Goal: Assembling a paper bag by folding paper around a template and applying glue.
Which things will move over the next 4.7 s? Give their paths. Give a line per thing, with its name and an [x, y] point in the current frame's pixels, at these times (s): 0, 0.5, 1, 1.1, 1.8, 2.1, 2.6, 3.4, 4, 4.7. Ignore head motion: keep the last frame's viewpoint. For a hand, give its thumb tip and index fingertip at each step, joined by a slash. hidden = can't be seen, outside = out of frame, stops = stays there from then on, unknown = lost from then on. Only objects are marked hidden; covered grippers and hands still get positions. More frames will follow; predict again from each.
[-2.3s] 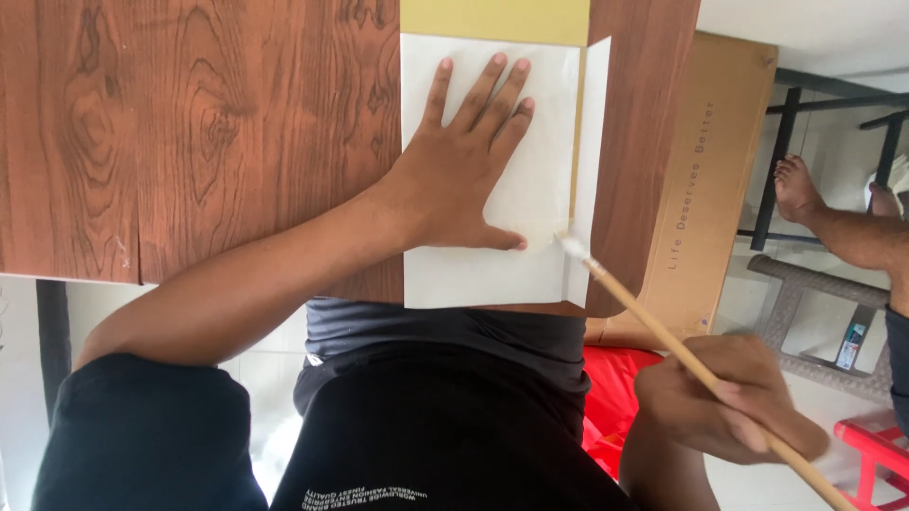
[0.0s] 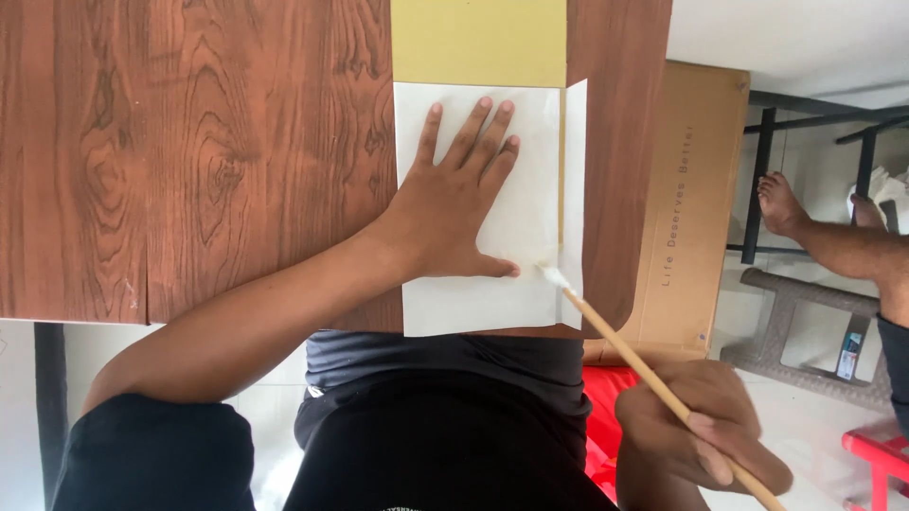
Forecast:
wooden glue brush: [670, 397] [697, 415] outside outside outside outside hidden hidden hidden hidden
left hand: [518, 274]/[516, 139] [520, 271]/[518, 137] [516, 219]/[512, 144] [510, 211]/[510, 144] [503, 196]/[501, 147] [500, 200]/[513, 141] [509, 200]/[525, 133] [511, 196]/[526, 134] [521, 189]/[527, 128] [520, 195]/[538, 116]
right hand: [739, 480]/[722, 429] [760, 477]/[742, 424] outside outside outside [615, 204]/[618, 166] [566, 216]/[567, 154] [567, 159]/[569, 149] [562, 152]/[556, 116] [569, 253]/[567, 217]

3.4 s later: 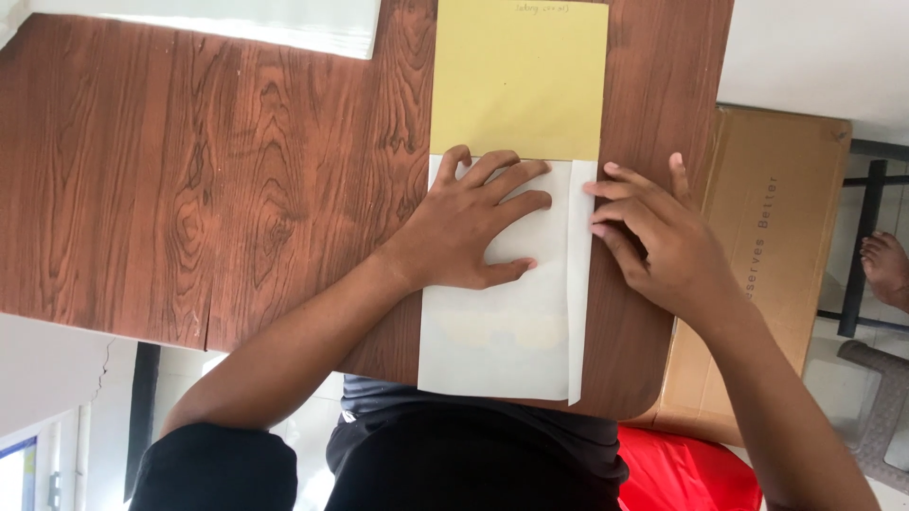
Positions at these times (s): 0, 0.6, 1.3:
left hand: [527, 264]/[546, 205] [535, 260]/[544, 202] [537, 264]/[557, 190]
right hand: [589, 230]/[591, 220] [580, 224]/[576, 190] [583, 326]/[583, 290]

